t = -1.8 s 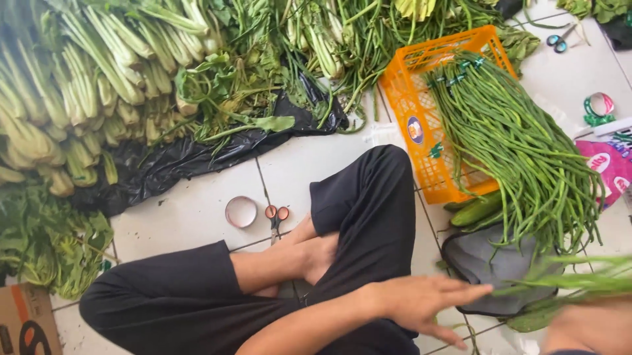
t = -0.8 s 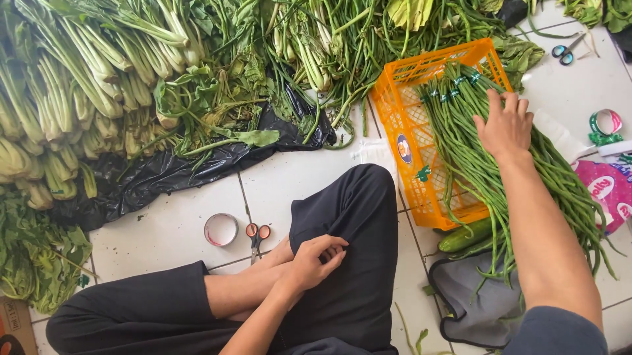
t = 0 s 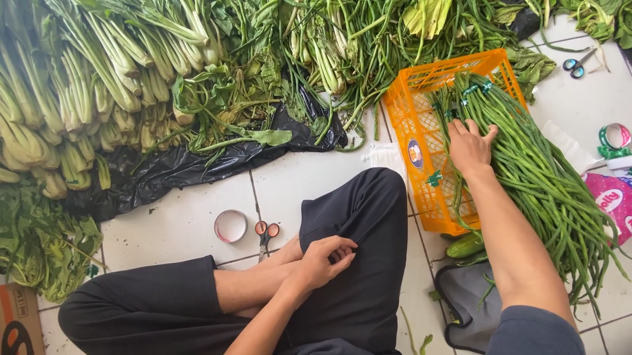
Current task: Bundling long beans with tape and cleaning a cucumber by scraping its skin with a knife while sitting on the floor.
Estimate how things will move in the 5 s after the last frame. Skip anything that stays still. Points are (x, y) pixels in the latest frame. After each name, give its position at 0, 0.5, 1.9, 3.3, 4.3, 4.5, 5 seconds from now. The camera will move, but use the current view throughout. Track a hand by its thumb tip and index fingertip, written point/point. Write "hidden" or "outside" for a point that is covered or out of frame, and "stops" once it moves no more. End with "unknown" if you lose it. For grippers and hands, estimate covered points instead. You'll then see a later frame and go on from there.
gray and yellow cloth: (470, 304) (470, 304) (470, 304) (470, 304) (378, 301) (366, 286) (361, 292)
left hand: (353, 256)/(355, 246) (352, 257)/(354, 247) (182, 261)/(185, 247) (263, 264)/(268, 252) (348, 310)/(350, 293) (313, 276)/(319, 269) (311, 271)/(318, 264)
right hand: (457, 139)/(452, 126) (458, 136)/(454, 119) (280, 208)/(274, 207) (456, 271)/(462, 251) (389, 345)/(390, 336) (455, 300)/(464, 295) (510, 318)/(548, 313)

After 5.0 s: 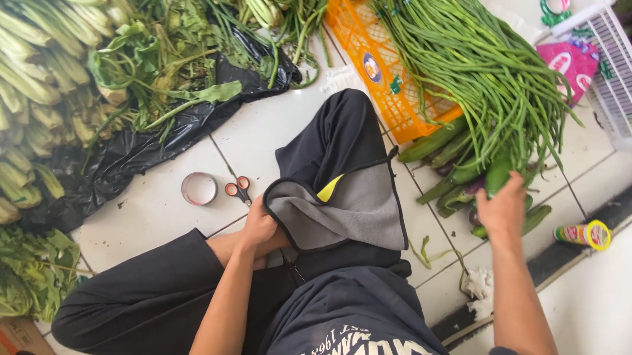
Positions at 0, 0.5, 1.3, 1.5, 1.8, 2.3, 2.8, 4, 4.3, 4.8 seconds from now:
gray and yellow cloth: (341, 207) (318, 217) (298, 231) (291, 230) (223, 218) (36, 175) outside outside outside outside
green cucumber: (499, 173) (441, 227) (131, 203) (98, 211) outside stops
left hand: (288, 205)/(293, 196) (234, 204)/(240, 186) (183, 191)/(154, 179) (186, 184)/(164, 171) (184, 176)/(182, 159) outside (44, 207)/outside (34, 188)/(6, 173) (2, 184)/outside (44, 154)/(110, 150)
right hand: (484, 192)/(515, 175) (502, 213)/(465, 164) (286, 197)/(282, 183) (278, 191)/(278, 185) (209, 172)/(203, 157) (205, 103)/(192, 103) (123, 190)/(80, 164) (67, 181)/(6, 129) (28, 151)/outside (17, 68)/outside

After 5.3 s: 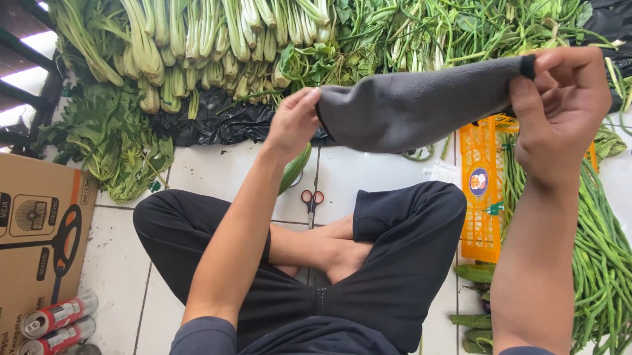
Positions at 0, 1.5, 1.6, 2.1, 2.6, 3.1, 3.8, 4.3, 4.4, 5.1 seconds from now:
gray and yellow cloth: (415, 106) (346, 139) (348, 157) (350, 174) (338, 156) (339, 161) (287, 163) (295, 130) (278, 176) (284, 166)
green cucumber: (294, 170) (294, 170) (294, 170) (294, 170) (294, 170) (294, 170) (288, 132) (291, 172) (266, 139) (282, 137)
left hand: (318, 94)/(329, 97) (353, 141)/(353, 124) (348, 147)/(354, 128) (326, 175)/(329, 152) (323, 165)/(309, 136) (310, 177)/(317, 138) (282, 147)/(287, 139) (285, 146)/(296, 147) (261, 138)/(276, 142) (279, 152)/(289, 146)
right hand: (515, 84)/(543, 70) (353, 143)/(374, 126) (356, 147)/(377, 126) (385, 144)/(390, 133) (381, 148)/(388, 142) (353, 163)/(354, 159) (303, 185)/(294, 159) (298, 163)/(291, 135) (287, 199)/(275, 173) (292, 194)/(286, 161)

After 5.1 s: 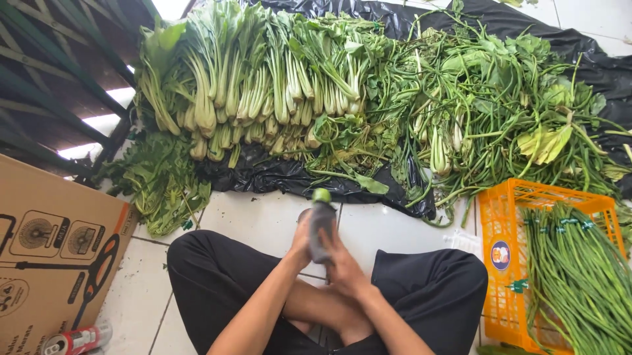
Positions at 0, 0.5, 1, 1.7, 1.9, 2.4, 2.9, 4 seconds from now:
gray and yellow cloth: (321, 232) (307, 246) (316, 242) (344, 215) (348, 217) (380, 211) (371, 209) (382, 214)
green cucumber: (321, 205) (297, 205) (315, 207) (327, 250) (329, 239) (345, 249) (388, 222) (395, 226)
left hand: (316, 217)/(324, 212) (291, 210)/(296, 203) (315, 217)/(324, 212) (329, 232)/(336, 218) (323, 224)/(333, 216) (342, 235)/(349, 220) (338, 248)/(340, 240) (303, 222)/(307, 219)
right hand: (326, 259)/(324, 228) (316, 275)/(305, 245) (325, 271)/(310, 245) (346, 238)/(346, 217) (341, 243)/(341, 228) (371, 225)/(361, 231) (405, 217)/(390, 221) (413, 220)/(402, 227)

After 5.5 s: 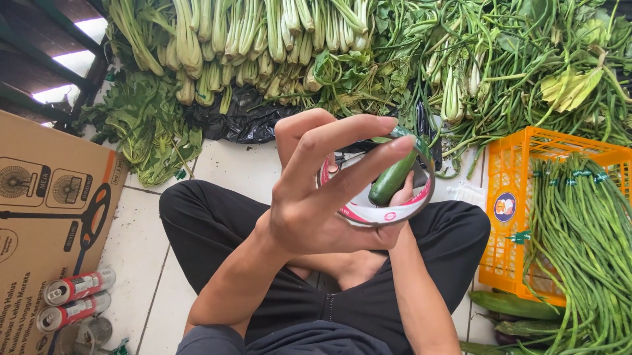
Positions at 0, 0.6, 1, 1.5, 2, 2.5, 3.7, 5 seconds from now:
gray and yellow cloth: (367, 166) (372, 168) (415, 176) (380, 162) (379, 162) (379, 164) (339, 158) (362, 164)
green cucumber: (392, 177) (392, 174) (398, 173) (393, 169) (391, 170) (391, 170) (324, 156) (341, 165)
roll of tape: (375, 177) (365, 181) (357, 150) (292, 161) (271, 165) stops
orange and black scissors: hidden hidden (333, 157) (333, 157) (336, 171) (327, 175) (278, 158) (278, 158)
left hand: (406, 207)/(409, 148) (408, 218)/(420, 189) (388, 167)/(396, 137) (302, 176)/(305, 147) (333, 186)/(334, 178) (326, 190)/(325, 166) (326, 163)/(324, 151) (336, 173)/(339, 157)
right hand: (415, 174)/(402, 161) (412, 173)/(399, 164) (411, 173)/(397, 166) (413, 163)/(400, 170) (412, 163)/(398, 170) (412, 163)/(400, 170) (336, 180)/(335, 168) (355, 178)/(348, 190)

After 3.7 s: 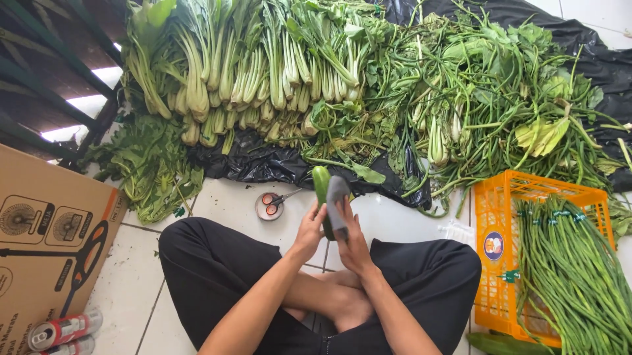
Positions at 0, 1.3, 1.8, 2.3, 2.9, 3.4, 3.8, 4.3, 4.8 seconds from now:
gray and yellow cloth: (338, 202) (360, 207) (377, 196) (325, 224) (340, 209) (378, 200) (342, 207) (340, 206) (370, 199)
green cucumber: (324, 199) (340, 207) (355, 239) (320, 189) (325, 203) (351, 237) (327, 206) (327, 208) (349, 230)
left hand: (326, 206)/(323, 194) (336, 216)/(338, 200) (354, 244)/(358, 225) (322, 219)/(323, 205) (327, 209)/(323, 198) (351, 237)/(353, 224) (331, 209)/(330, 202) (331, 212)/(329, 203) (351, 229)/(348, 215)
right hand: (336, 224)/(335, 211) (354, 221)/(347, 232) (376, 216)/(370, 205) (328, 253)/(320, 223) (339, 232)/(336, 220) (378, 212)/(369, 207) (341, 229)/(338, 207) (339, 229)/(339, 204) (360, 213)/(354, 215)

